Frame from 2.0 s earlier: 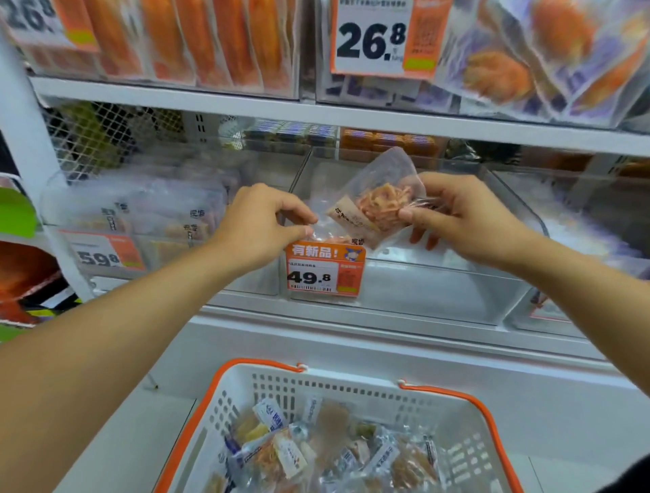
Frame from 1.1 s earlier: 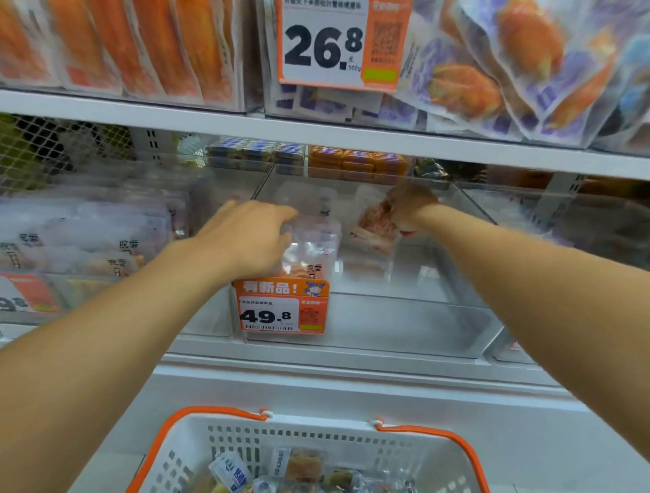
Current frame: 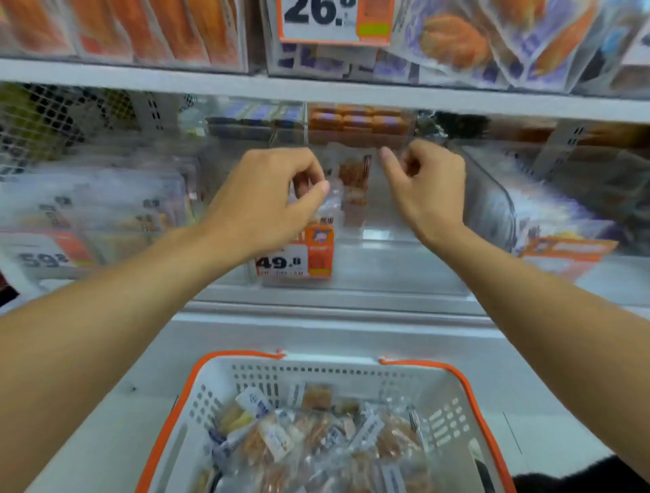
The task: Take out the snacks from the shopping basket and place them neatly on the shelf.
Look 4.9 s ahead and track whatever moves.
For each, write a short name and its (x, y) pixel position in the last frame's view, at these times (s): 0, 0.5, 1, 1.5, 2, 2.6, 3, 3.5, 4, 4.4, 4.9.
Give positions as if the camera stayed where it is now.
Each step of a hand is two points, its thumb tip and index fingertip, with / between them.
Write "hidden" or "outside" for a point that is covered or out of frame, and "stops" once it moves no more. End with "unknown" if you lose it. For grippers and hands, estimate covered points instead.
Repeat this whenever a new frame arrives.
clear packet of orange squid slices: hidden hidden outside (249, 240) (212, 163) (238, 170) (237, 164) (240, 171) (234, 184) stops
clear packet of orange squid slices: hidden hidden hidden hidden hidden hidden hidden hidden outside outside (231, 333)
left hand: (325, 183)/(322, 189) (281, 434)/(280, 415) (291, 413)/(291, 390) (250, 277)/(256, 264) (123, 216)/(109, 177) (167, 219)/(150, 187) (171, 218)/(155, 188) (178, 220)/(160, 178) (212, 362)/(202, 352) (224, 404)/(221, 382) (237, 325)/(238, 307)
right hand: (388, 150)/(404, 178) outside/(341, 461) outside/(335, 458) (245, 246)/(240, 226) (225, 151)/(227, 155) (242, 170)/(242, 155) (256, 148)/(247, 141) (249, 170)/(254, 144) (220, 288)/(255, 308) (340, 492)/(332, 488) (267, 285)/(269, 275)

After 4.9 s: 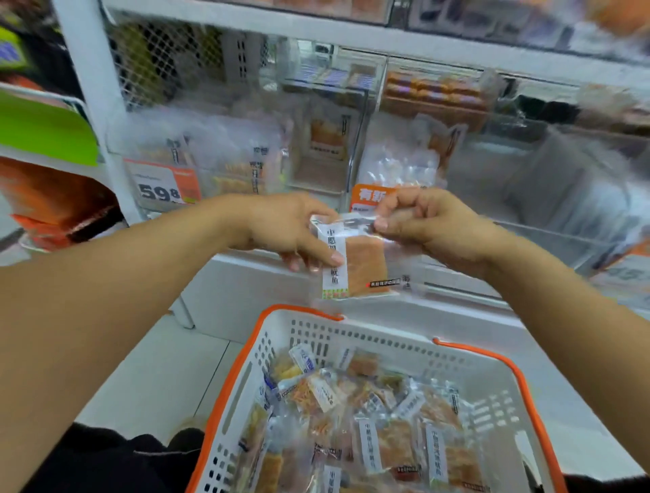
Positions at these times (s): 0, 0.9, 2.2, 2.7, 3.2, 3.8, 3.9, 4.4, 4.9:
clear packet of orange squid slices: (360, 262) (322, 137) (328, 139) (328, 139) (328, 139) hidden hidden hidden hidden
clear packet of orange squid slices: (388, 445) (388, 445) (388, 445) (390, 442) (370, 357) (310, 109) (307, 85) (326, 132) (325, 134)
left hand: (340, 263)/(338, 249) (258, 136)/(260, 129) (322, 244)/(306, 240) (300, 331)/(300, 312) (327, 314)/(334, 282) (289, 136)/(269, 125) (252, 111)/(232, 107) (263, 134)/(259, 128) (270, 138)/(267, 132)
right hand: (376, 230)/(375, 222) (337, 110)/(336, 113) (338, 172)/(354, 194) (386, 427)/(373, 407) (369, 328)/(374, 326) (348, 112)/(341, 112) (347, 91)/(341, 87) (349, 102)/(343, 102) (353, 108)/(349, 108)

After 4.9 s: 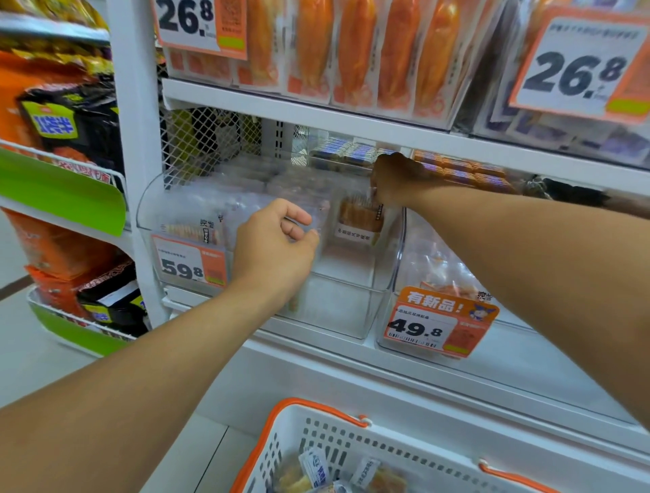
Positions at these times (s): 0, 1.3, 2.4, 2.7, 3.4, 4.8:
clear packet of orange squid slices: (360, 215) (354, 229) (354, 229) (354, 229) hidden hidden
clear packet of orange squid slices: outside outside (398, 297) (377, 176) (361, 222) (372, 264)
left hand: (310, 227)/(309, 222) (355, 485)/(345, 458) (358, 350)/(364, 348) (303, 230)/(292, 208) (305, 228)/(305, 214) outside
right hand: (391, 192)/(388, 193) outside (423, 305)/(401, 275) (388, 173)/(394, 181) (369, 199)/(378, 191) outside

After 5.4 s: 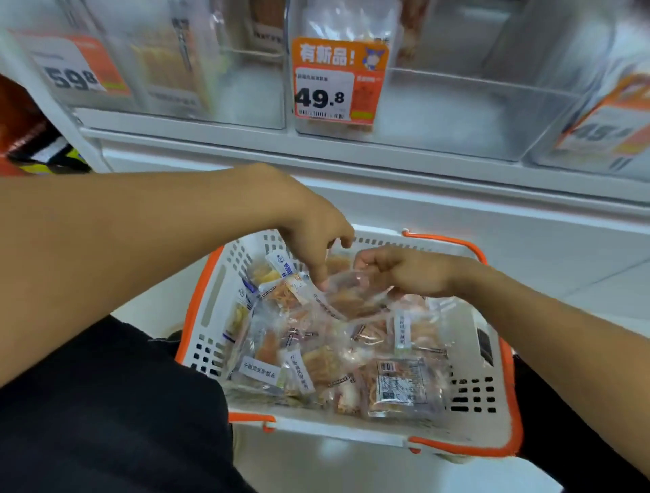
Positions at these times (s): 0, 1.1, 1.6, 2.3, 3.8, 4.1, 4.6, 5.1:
clear packet of orange squid slices: (347, 297) (269, 13) (271, 12) (256, 19) hidden hidden hidden hidden
clear packet of orange squid slices: (317, 366) (317, 366) (317, 366) (317, 366) (256, 4) (261, 9) stops
left hand: (335, 284)/(353, 240) outside outside (269, 234)/(270, 220) outside outside (229, 23)/(203, 22) (309, 251)/(308, 240)
right hand: (364, 288)/(364, 287) outside outside (284, 328)/(314, 319) outside outside outside (406, 349)/(396, 325)

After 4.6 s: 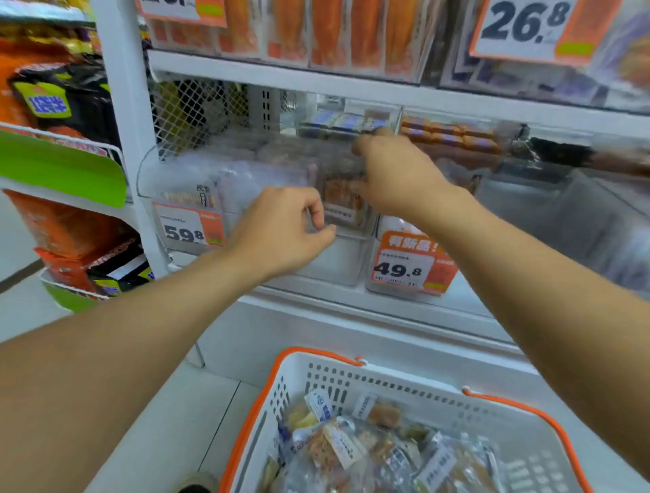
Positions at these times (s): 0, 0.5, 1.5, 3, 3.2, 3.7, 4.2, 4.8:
clear packet of shredded squid: hidden hidden (495, 308) (468, 210) stops
left hand: (334, 228)/(316, 228) (385, 449)/(378, 426) (487, 347)/(473, 302) (457, 234)/(455, 236) (459, 237)/(457, 237) (465, 244)/(461, 244) outside/(430, 479) (465, 491)/(450, 454)
right hand: (358, 179)/(363, 163) outside (533, 273)/(519, 320) (472, 212)/(482, 218) (473, 208)/(476, 215) (485, 213)/(504, 214) outside outside

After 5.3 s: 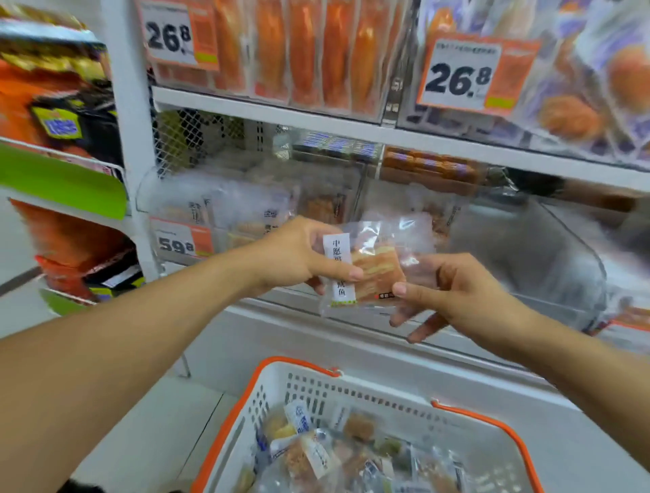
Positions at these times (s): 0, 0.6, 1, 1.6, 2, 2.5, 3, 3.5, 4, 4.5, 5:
clear packet of orange squid slices: (371, 269) (315, 217) (319, 216) (322, 221) (322, 221) (322, 221) (322, 221) hidden hidden hidden hidden
clear packet of orange squid slices: (428, 487) (428, 487) (428, 487) (428, 487) (428, 487) outside (349, 308) (321, 196) (317, 224) (315, 222) (310, 221)
left hand: (358, 278)/(354, 267) (259, 207)/(262, 208) (276, 211)/(278, 214) (306, 239)/(289, 251) (327, 406)/(325, 395) (361, 437)/(358, 414) (344, 329)/(342, 314) (310, 242)/(281, 244) (295, 249)/(275, 242) (294, 248)/(274, 242) (322, 291)/(296, 296)
right hand: (394, 293)/(380, 277) (332, 203)/(331, 195) (320, 209)/(332, 196) (310, 201)/(335, 188) (355, 412)/(368, 405) outside (380, 309)/(367, 276) (341, 187)/(349, 197) (320, 214)/(323, 203) (318, 225)/(318, 199) (328, 194)/(345, 185)

